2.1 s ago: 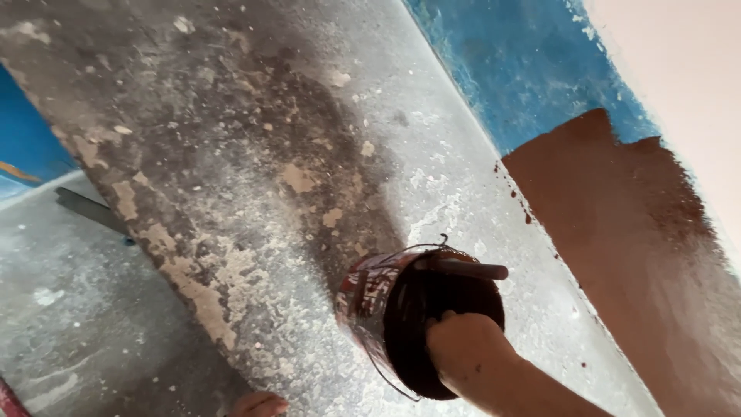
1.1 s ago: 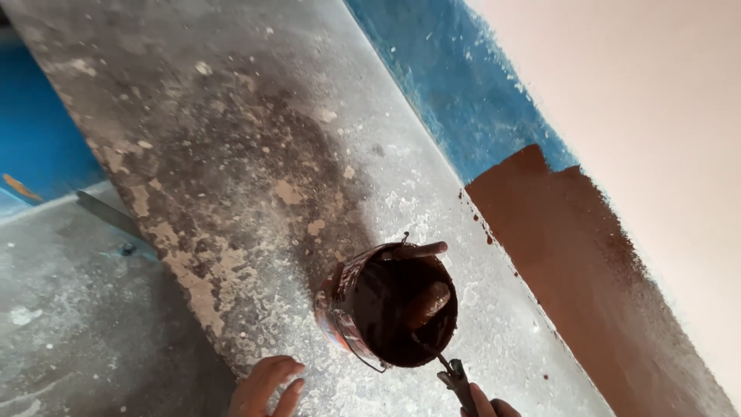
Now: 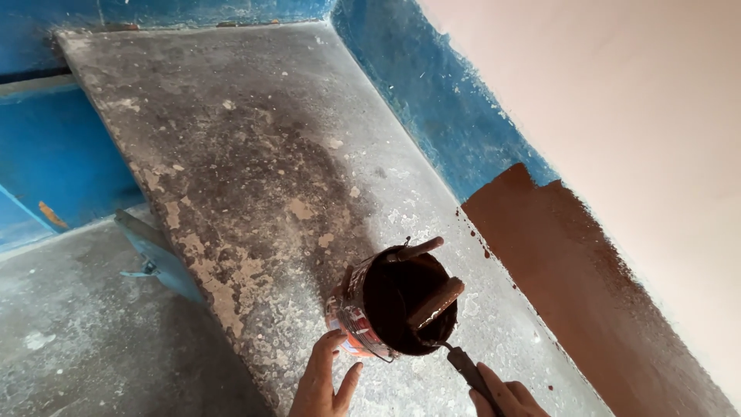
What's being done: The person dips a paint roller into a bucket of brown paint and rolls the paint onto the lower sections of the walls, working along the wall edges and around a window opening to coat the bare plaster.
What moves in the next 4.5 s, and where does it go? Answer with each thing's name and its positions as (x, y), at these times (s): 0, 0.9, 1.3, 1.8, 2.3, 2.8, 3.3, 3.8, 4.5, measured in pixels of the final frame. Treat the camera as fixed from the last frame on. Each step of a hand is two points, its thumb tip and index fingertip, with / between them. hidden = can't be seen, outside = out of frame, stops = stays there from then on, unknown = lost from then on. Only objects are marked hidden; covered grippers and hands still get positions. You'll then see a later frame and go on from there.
small paint roller with dark handle: (435, 303) (426, 315) (430, 319) (415, 321) (434, 316) (434, 313) (453, 297) (482, 276) (472, 295)
right hand: (475, 387)/(488, 365) (491, 395)/(481, 363) (503, 390)/(489, 364) (480, 398)/(473, 373) (497, 395)/(496, 373) (493, 395)/(499, 367) (486, 385)/(494, 360) (502, 382)/(512, 354) (489, 400)/(499, 369)

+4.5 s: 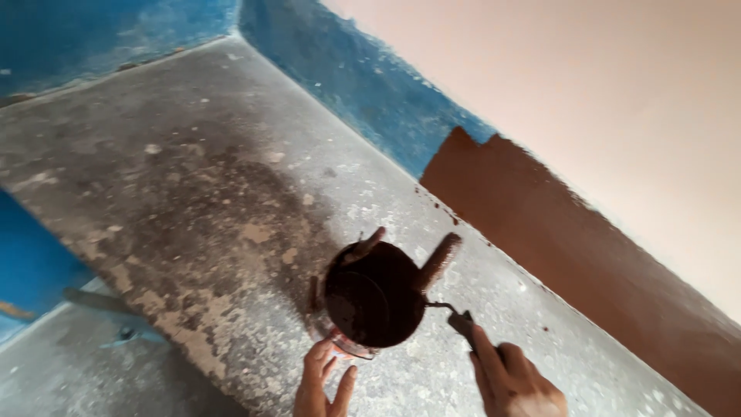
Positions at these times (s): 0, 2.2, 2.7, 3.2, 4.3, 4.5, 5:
small paint roller with dark handle: (437, 263) hidden hidden outside outside outside outside

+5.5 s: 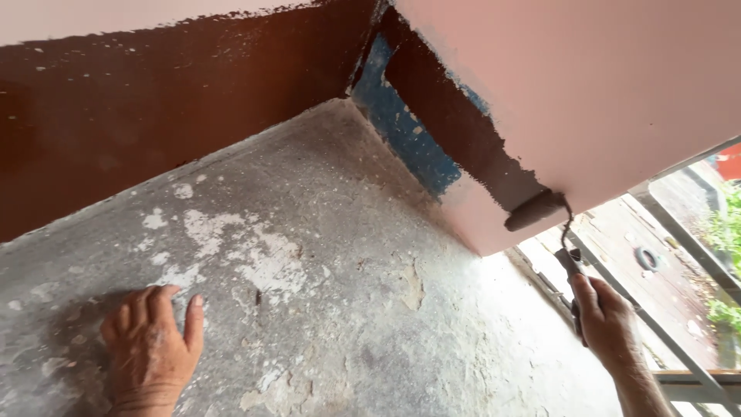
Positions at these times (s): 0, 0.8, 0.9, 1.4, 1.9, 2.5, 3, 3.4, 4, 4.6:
small paint roller with dark handle: (534, 211) (377, 82) (364, 72) (448, 165) (499, 207) (369, 91) (407, 133) (489, 211) (490, 208) (480, 205)
right hand: (578, 281)/(569, 293) (405, 124)/(411, 143) (395, 112)/(401, 129) (483, 217)/(483, 235) (535, 273)/(530, 284) (396, 130)/(404, 145) (434, 176)/(439, 190) (522, 274)/(518, 291) (519, 275)/(515, 289) (507, 267)/(505, 282)

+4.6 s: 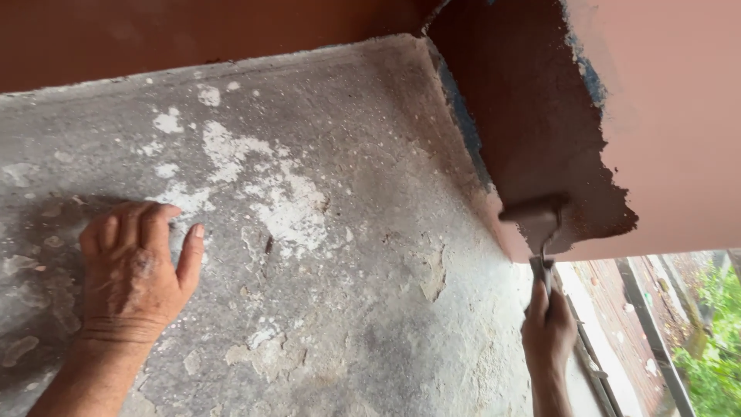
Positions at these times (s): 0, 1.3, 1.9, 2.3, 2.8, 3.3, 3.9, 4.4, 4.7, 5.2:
small paint roller with dark handle: (531, 210) (535, 236) (493, 164) (471, 120) (443, 59) (441, 48) (534, 244) (558, 265) (576, 254) (575, 249)
left hand: (198, 232)/(169, 210) (193, 230)/(163, 208) (198, 232)/(166, 212) (197, 233)/(167, 212) (195, 236)/(166, 214) (194, 236)/(165, 214) (193, 233)/(166, 211) (189, 219)/(158, 206) stops
right hand: (540, 284)/(529, 298) (539, 315)/(532, 320) (503, 231)/(499, 242) (481, 182)/(482, 189) (454, 116)/(454, 130) (453, 104)/(453, 123) (544, 319)/(532, 334) (561, 364)/(547, 358) (581, 347)/(568, 343) (582, 335)/(564, 338)

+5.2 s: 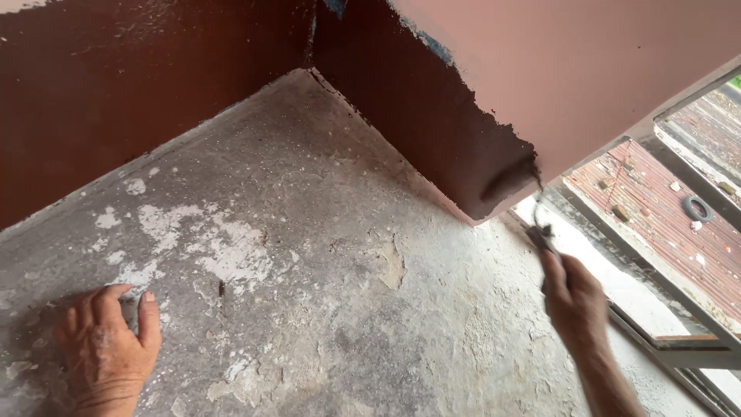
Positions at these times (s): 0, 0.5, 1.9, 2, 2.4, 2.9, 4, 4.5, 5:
small paint roller with dark handle: (509, 183) (516, 198) (518, 157) (507, 148) (464, 113) (404, 65) outside (328, 1) (326, 7)
right hand: (546, 259)/(537, 269) (562, 285)/(550, 285) (562, 242)/(550, 254) (550, 230)/(539, 245) (505, 184)/(502, 202) (439, 124)/(444, 149) (338, 18)/(350, 52) (366, 46)/(373, 73) (357, 62)/(366, 83)

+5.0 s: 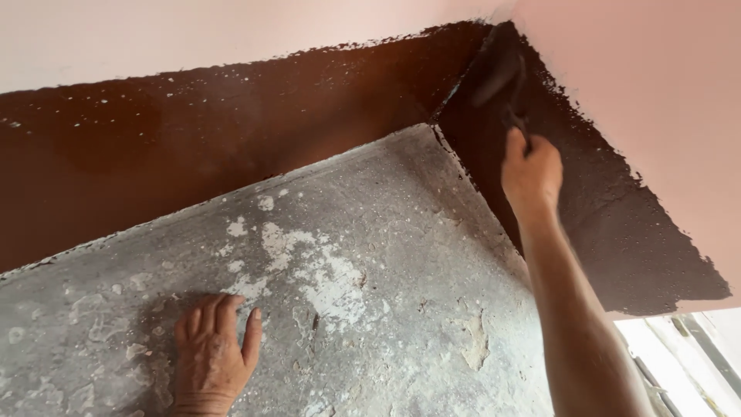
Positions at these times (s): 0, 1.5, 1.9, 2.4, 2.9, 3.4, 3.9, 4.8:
small paint roller with dark handle: (496, 76) (552, 167) (511, 104) (551, 147) (524, 114) (601, 275) (586, 341) (593, 282)
right hand: (512, 131)/(508, 150) (587, 231)/(576, 249) (546, 151)/(541, 180) (587, 206)/(577, 226) (559, 167)/(554, 193) (670, 395)/(639, 390) outside (588, 379)/(599, 354)

